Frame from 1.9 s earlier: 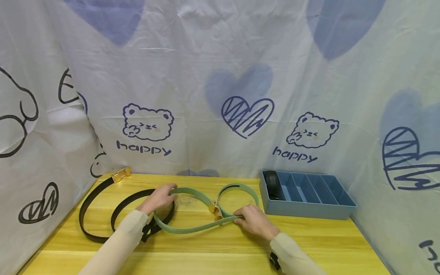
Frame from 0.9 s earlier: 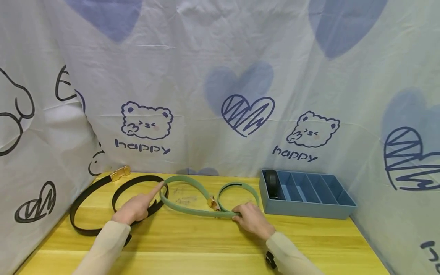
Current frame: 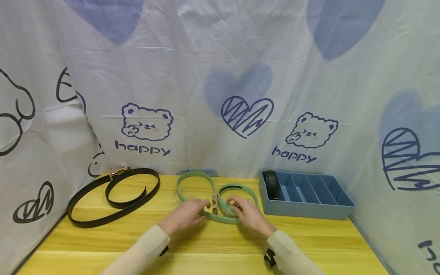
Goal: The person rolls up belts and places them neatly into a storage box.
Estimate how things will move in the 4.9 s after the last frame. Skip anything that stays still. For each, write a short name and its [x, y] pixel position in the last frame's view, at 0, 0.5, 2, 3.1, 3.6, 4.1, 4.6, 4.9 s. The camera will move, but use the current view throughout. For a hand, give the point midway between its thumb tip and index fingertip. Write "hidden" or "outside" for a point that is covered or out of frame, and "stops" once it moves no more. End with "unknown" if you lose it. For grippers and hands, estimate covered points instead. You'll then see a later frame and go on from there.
green belt with gold buckle: [217, 218] [217, 218] [215, 218] [217, 209] [214, 216] [215, 218] [215, 207] [218, 186]
left hand: [206, 208] [215, 205] [202, 198] [195, 181] [187, 193] [190, 196] [189, 178] [188, 172]
right hand: [226, 203] [225, 206] [233, 209] [242, 190] [231, 204] [242, 195] [240, 194] [244, 190]

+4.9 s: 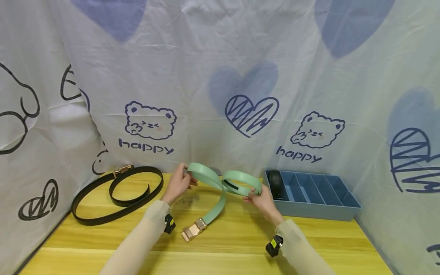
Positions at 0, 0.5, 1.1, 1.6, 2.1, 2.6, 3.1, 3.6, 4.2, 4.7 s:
green belt with gold buckle: [221, 186] [224, 191] [232, 210] [222, 199] [224, 205] [219, 193] [212, 180] stops
left hand: [192, 171] [207, 181] [220, 211] [197, 222] [206, 215] [183, 204] [176, 193] [200, 203] [171, 200] [191, 206]
right hand: [247, 190] [250, 195] [248, 197] [245, 197] [244, 198] [250, 205] [244, 203] [241, 198] [244, 196] [239, 199]

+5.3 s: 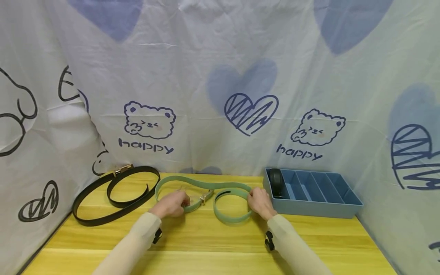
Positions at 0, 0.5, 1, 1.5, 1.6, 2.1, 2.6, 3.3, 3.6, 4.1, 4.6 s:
green belt with gold buckle: [209, 186] [209, 172] [210, 180] [211, 177] [211, 175] [211, 174] [214, 173] stops
left hand: [184, 205] [186, 206] [181, 195] [189, 194] [193, 193] [212, 209] [210, 223] [213, 220] [213, 220] [215, 214] [213, 219]
right hand: [248, 195] [246, 190] [242, 190] [231, 195] [228, 198] [215, 203] [217, 226] [215, 218] [215, 221] [212, 218] [212, 218]

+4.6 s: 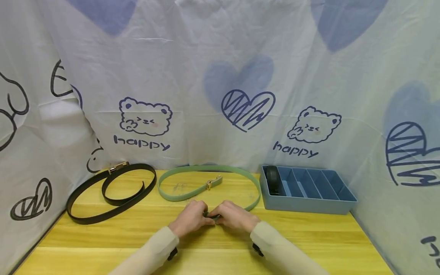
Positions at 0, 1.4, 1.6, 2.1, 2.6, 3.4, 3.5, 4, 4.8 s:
right hand: [209, 215] [212, 213] [212, 212] [214, 213] [214, 215] [218, 214] [218, 214] [217, 214] [217, 211]

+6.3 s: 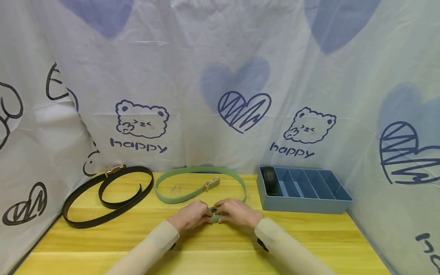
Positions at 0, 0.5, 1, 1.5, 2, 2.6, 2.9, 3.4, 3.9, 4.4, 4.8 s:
left hand: [211, 217] [213, 216] [212, 217] [211, 217] [212, 216] [212, 208] [210, 204] [211, 203] [212, 205] [207, 204] [212, 199]
right hand: [215, 214] [216, 216] [216, 215] [217, 213] [216, 213] [218, 213] [218, 213] [217, 213] [220, 208] [229, 211] [222, 208]

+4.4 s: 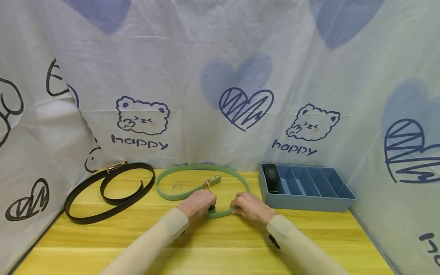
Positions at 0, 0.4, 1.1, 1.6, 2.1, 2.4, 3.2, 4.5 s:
right hand: [230, 208] [223, 206] [218, 209] [214, 209] [216, 205] [216, 206] [219, 207] [216, 210]

